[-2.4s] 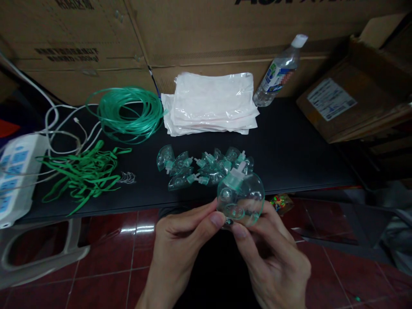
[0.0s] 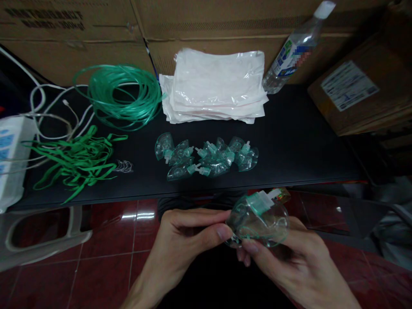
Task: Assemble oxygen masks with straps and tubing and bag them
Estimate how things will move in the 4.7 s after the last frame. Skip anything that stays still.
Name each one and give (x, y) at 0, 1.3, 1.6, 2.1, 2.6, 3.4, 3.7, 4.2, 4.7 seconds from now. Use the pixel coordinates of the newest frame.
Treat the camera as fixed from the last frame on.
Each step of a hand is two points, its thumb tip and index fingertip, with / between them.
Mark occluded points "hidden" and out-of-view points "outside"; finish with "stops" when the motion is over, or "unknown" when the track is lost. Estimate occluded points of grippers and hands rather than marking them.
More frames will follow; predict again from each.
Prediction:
clear green oxygen mask: (257, 221) (246, 199) (240, 195) (234, 194) (234, 195) (230, 198) (234, 193) (228, 210) (232, 205)
metal nose clip: hidden hidden hidden hidden (231, 217) (231, 216) (230, 215) (224, 205) (217, 195)
left hand: (231, 226)/(230, 215) (229, 210)/(225, 199) (224, 206)/(221, 192) (225, 205)/(220, 183) (226, 208)/(220, 186) (228, 214)/(224, 193) (226, 212)/(218, 185) (218, 219)/(222, 192) (217, 199)/(218, 180)
right hand: (238, 238)/(236, 251) (225, 219)/(225, 217) (230, 219)/(226, 210) (228, 226)/(231, 199) (228, 226)/(228, 205) (236, 227)/(228, 216) (232, 217)/(220, 212) (227, 223)/(239, 185) (228, 212)/(239, 188)

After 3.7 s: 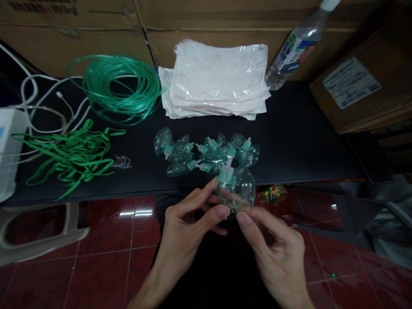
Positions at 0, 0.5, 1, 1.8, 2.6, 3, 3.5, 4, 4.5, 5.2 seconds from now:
clear green oxygen mask: (236, 189) (230, 206) (234, 200) (246, 209) (250, 213) (252, 212) (252, 219) (256, 226) (256, 228) (232, 220)
metal nose clip: (232, 211) (226, 201) (219, 191) (229, 199) (230, 203) (232, 203) (227, 207) (228, 217) (228, 221) (211, 217)
left hand: (228, 208)/(219, 180) (220, 215)/(224, 188) (219, 195)/(220, 176) (214, 205)/(219, 197) (227, 216)/(227, 218) (232, 213)/(236, 189) (222, 208)/(225, 197) (222, 211)/(226, 207) (226, 223)/(230, 208) (217, 226)/(221, 208)
right hand: (233, 212)/(223, 208) (228, 219)/(241, 181) (230, 207)/(242, 184) (236, 212)/(238, 196) (238, 213)/(240, 208) (239, 217)/(240, 214) (235, 221)/(240, 216) (235, 223)/(241, 226) (235, 224)/(238, 225) (232, 233)/(225, 217)

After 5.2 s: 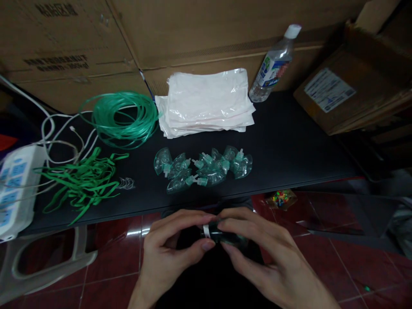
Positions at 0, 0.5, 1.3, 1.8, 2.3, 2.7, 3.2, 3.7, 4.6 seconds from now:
clear green oxygen mask: (225, 233) (230, 228) (234, 236) (226, 221) (229, 224) (231, 223) (233, 225) (229, 220) (228, 218)
metal nose clip: (207, 232) (209, 228) (213, 239) (206, 227) (213, 223) (213, 221) (215, 223) (216, 221) (220, 212)
left hand: (214, 240)/(214, 223) (217, 242)/(217, 218) (221, 251)/(220, 224) (208, 237)/(210, 218) (213, 232)/(217, 214) (213, 226)/(215, 217) (215, 224)/(212, 231) (214, 224)/(214, 228) (212, 217)/(212, 206)
right hand: (228, 246)/(216, 231) (232, 243)/(214, 236) (227, 249)/(215, 261) (242, 227)/(239, 221) (222, 233)/(221, 229) (216, 231)/(216, 237) (221, 224)/(220, 241) (221, 220)/(216, 232) (230, 211)/(222, 209)

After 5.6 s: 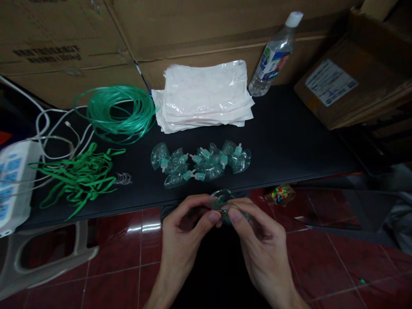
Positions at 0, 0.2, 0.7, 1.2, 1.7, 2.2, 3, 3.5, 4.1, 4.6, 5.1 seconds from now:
clear green oxygen mask: (225, 207) (223, 204) (222, 200) (223, 201) (220, 198) (218, 199) (221, 203) (224, 209) (224, 202) (219, 213) (248, 187)
metal nose clip: (221, 212) (219, 209) (212, 207) (215, 206) (213, 205) (212, 194) (212, 198) (212, 197) (181, 191) (150, 193) (120, 182)
left hand: (219, 211)/(218, 200) (218, 210)/(214, 196) (220, 213)/(214, 192) (226, 216)/(214, 197) (226, 213)/(207, 200) (203, 197)/(209, 193) (200, 204)/(209, 199) (206, 205)/(212, 197) (173, 188)/(177, 180) (150, 201)/(151, 199) (132, 188)/(118, 178)
right hand: (229, 211)/(223, 205) (226, 210)/(219, 205) (226, 210)/(215, 208) (234, 205)/(227, 212) (228, 199)/(219, 200) (220, 194)/(212, 195) (214, 201)/(205, 202) (213, 199)/(209, 207) (220, 192)/(215, 202) (214, 202)/(210, 212) unknown

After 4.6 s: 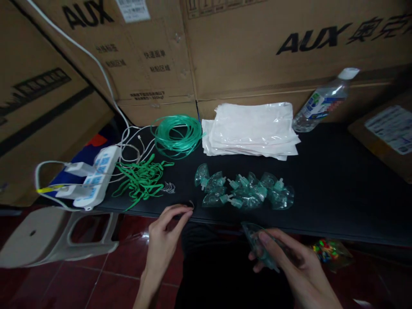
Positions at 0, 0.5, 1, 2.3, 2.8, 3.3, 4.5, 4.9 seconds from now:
clear green oxygen mask: (260, 246) (296, 227) (332, 208) (277, 181) hidden hidden hidden hidden
metal nose clip: (191, 205) (169, 189) hidden hidden hidden hidden hidden hidden
pile of clear green oxygen masks: (245, 191) (245, 191) (245, 191) (242, 186) (238, 182) (236, 184) (231, 173) (245, 168)
left hand: (191, 213)/(190, 211) (176, 197)/(168, 185) (192, 193)/(192, 183) (213, 171)/(210, 159) (214, 170)/(212, 160) (232, 178)/(230, 166) unknown

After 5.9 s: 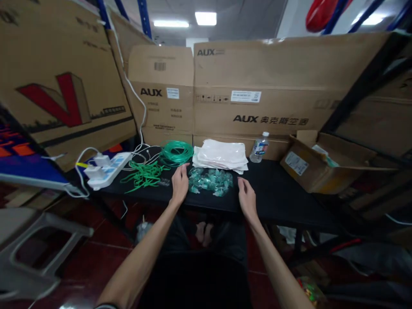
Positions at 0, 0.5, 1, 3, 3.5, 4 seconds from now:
pile of clear green oxygen masks: (211, 181) (208, 181) (204, 177) (202, 162) stops
left hand: (192, 168)/(189, 164) (198, 172)/(195, 167) (195, 177)/(196, 172) (184, 172)/(183, 177) (183, 173)/(182, 174) (184, 168)/(187, 173)
right hand: (235, 181)/(238, 176) (214, 192)/(217, 180) (214, 196)/(216, 183) unknown

